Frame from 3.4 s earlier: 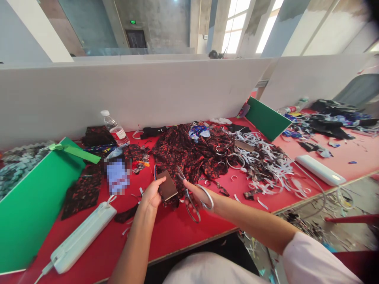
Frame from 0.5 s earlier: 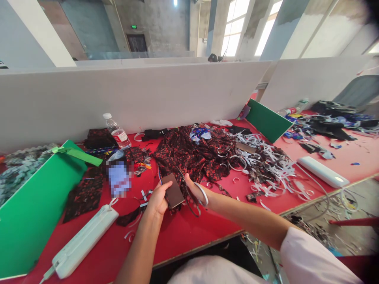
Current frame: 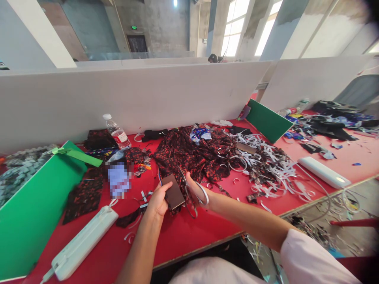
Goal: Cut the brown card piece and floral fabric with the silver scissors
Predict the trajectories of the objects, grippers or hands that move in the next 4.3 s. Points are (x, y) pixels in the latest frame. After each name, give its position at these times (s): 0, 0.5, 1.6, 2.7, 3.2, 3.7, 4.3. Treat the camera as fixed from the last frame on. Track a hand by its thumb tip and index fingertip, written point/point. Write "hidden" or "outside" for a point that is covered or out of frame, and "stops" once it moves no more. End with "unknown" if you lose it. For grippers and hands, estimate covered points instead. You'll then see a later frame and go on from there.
brown card piece: (173, 192) (174, 192) (174, 193) (166, 199) stops
silver scissors: (188, 188) hidden (191, 186) (198, 173) (198, 173) (198, 174) (195, 172)
left hand: (173, 184)/(171, 179) (174, 183)/(172, 179) (174, 184)/(173, 177) (169, 189)/(169, 184) stops

